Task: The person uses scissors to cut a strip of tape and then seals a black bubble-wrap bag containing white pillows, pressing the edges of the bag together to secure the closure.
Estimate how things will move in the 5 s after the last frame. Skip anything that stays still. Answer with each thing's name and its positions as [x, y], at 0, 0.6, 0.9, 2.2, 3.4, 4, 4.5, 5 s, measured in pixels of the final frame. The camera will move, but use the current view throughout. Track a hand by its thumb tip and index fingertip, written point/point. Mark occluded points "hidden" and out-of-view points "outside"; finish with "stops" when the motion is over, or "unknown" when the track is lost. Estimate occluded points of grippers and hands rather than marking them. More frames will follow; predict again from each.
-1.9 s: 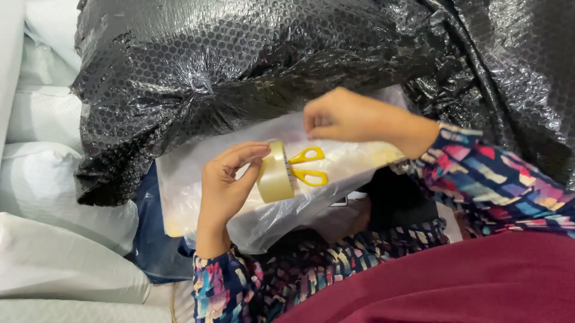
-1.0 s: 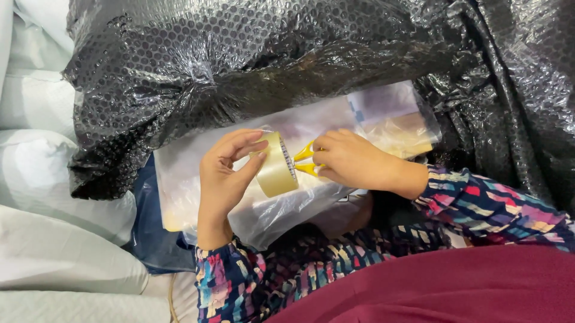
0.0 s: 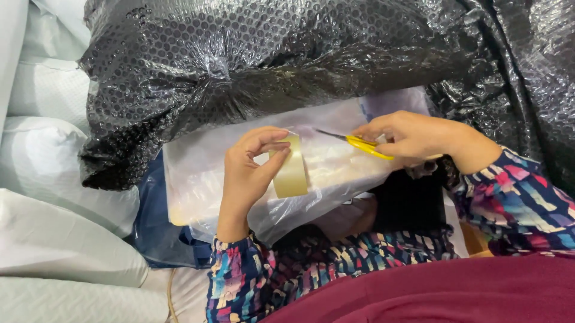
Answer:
yellow-handled scissors: [359, 143] [363, 146] [358, 144] [350, 144] [347, 147] [341, 151] stops
left hand: [287, 151]/[286, 134] [294, 149]/[293, 132] [296, 149]/[296, 132] [296, 150]/[297, 134] [296, 152]/[297, 137] [296, 153]/[297, 138] [300, 153]/[300, 138] [302, 153]/[303, 136]
right hand: [375, 145]/[356, 137] [374, 168]/[352, 138] [367, 170]/[344, 138] [360, 163]/[342, 139] [357, 163]/[342, 142] [354, 171]/[334, 143] [347, 170]/[329, 145] [348, 163]/[331, 142]

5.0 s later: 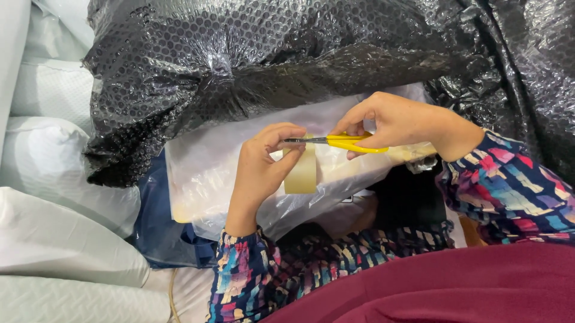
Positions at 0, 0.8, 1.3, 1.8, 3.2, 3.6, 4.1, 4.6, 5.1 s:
yellow-handled scissors: [340, 141] [326, 145] [352, 143] stops
roll of clear tape: [301, 167] [296, 151] [355, 134] [405, 125] [410, 117] stops
strip of clear tape: hidden [283, 99] [355, 56] [388, 61] [291, 20] [392, 34] outside outside outside
black bubble-wrap bag: [259, 51] [259, 51] [259, 51] [259, 51] [259, 51] [259, 51] [255, 31] stops
left hand: [304, 149]/[304, 132] [291, 139]/[279, 95] [356, 108]/[352, 56] [391, 112]/[388, 62] [295, 51]/[294, 21] [377, 64]/[391, 38] [385, 43]/outside [394, 40]/outside [394, 39]/outside
right hand: [349, 158]/[332, 138] [329, 157]/[315, 132] [360, 129]/[347, 121] [414, 110]/[408, 97] [386, 28]/[391, 33] [385, 28]/[391, 31] [401, 16]/[404, 21] outside [453, 13]/[449, 1]

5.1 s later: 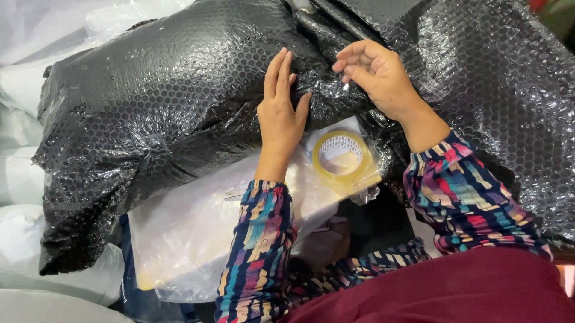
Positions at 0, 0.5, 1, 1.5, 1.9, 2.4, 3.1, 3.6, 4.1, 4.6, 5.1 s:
strip of clear tape: [290, 54] [296, 56] [300, 56] [305, 41] [345, 44] [348, 44] [324, 56] [315, 57] [309, 65] [312, 70] [313, 73]
black bubble-wrap bag: [187, 100] [188, 98] [185, 103] [186, 101] [182, 101] [183, 102] [183, 106] [180, 108] stops
left hand: [307, 92]/[290, 56] [305, 93]/[294, 57] [304, 94]/[296, 59] [306, 98]/[305, 92] [300, 87]/[303, 74] [307, 88]/[307, 78] [322, 109]/[317, 87] [319, 108]/[317, 88] [319, 107]/[317, 79] [317, 110]/[316, 89] [318, 110]/[316, 90]
right hand: [345, 67]/[339, 59] [306, 67]/[298, 53] [304, 56]/[298, 41] [336, 34]/[314, 23] [339, 61]/[326, 63] [342, 63]/[333, 64] [346, 63]/[337, 59] [340, 63]/[334, 69] [328, 76]/[325, 85] [329, 80]/[328, 86] [327, 89]/[327, 79]

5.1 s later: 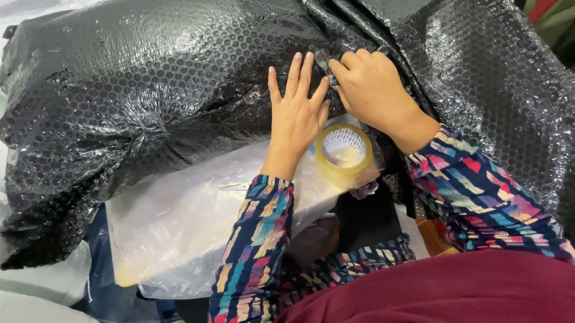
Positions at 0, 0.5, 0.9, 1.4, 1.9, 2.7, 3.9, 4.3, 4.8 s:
black bubble-wrap bag: [171, 90] [171, 89] [173, 88] [177, 88] [183, 84] stops
left hand: [327, 101]/[326, 80] [333, 100]/[328, 83] [331, 100]/[328, 80] [333, 102]/[328, 82] [337, 105]/[331, 78] [386, 110]/[383, 102] [335, 153]/[337, 148] [308, 168]/[310, 167] [283, 177]/[286, 172]
right hand: [337, 80]/[338, 70] [355, 93]/[337, 80] [362, 75]/[338, 63] [364, 52]/[352, 48] [363, 73]/[360, 78] [388, 89]/[375, 70] [335, 139]/[326, 116] [311, 161]/[303, 136] [285, 164]/[277, 144]

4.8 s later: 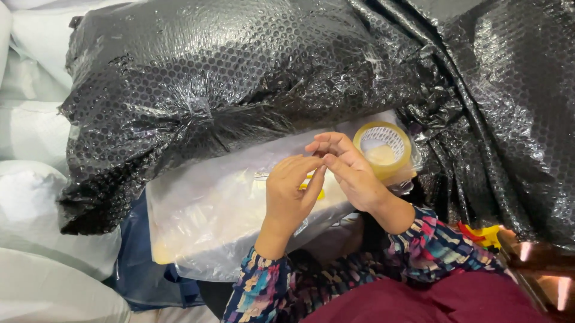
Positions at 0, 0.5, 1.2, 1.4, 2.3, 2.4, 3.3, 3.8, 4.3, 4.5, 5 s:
black bubble-wrap bag: [226, 76] [226, 76] [216, 87] stops
left hand: [324, 168]/[328, 163] [287, 158]/[288, 158] [277, 93]/[274, 89] [275, 92]/[274, 90] [279, 98]/[277, 95] [286, 101]/[279, 94] [287, 104]/[286, 114] stops
right hand: [327, 155]/[318, 136] [312, 156]/[304, 143] [305, 97]/[299, 82] [302, 96]/[295, 85] [299, 94]/[298, 93] [302, 89]/[299, 77] [302, 99]/[301, 94] [302, 101]/[295, 89] [301, 95]/[293, 89] [301, 95]/[292, 88] [304, 94]/[296, 100]

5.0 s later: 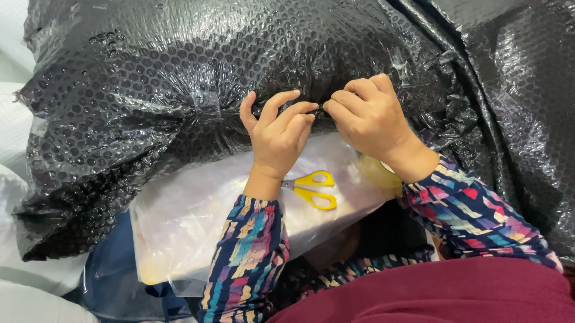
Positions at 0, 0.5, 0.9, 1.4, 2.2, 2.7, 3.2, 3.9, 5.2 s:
black bubble-wrap bag: [218, 75] [218, 75] [218, 75] [219, 74] [227, 70] [238, 63] stops
left hand: [311, 107]/[310, 119] [311, 105]/[310, 116] [315, 108]/[312, 110] [311, 105]/[315, 104] [311, 110]/[317, 102] [338, 107]/[333, 101] [335, 103]/[332, 100] [334, 104]/[331, 102] [328, 102]/[329, 88]
right hand: [337, 96]/[325, 102] [339, 102]/[324, 106] [347, 104]/[337, 108] [340, 92]/[332, 97] [347, 98]/[334, 75] [342, 99]/[342, 68] [345, 97]/[345, 68] [344, 97]/[345, 72] [347, 87]/[348, 64]

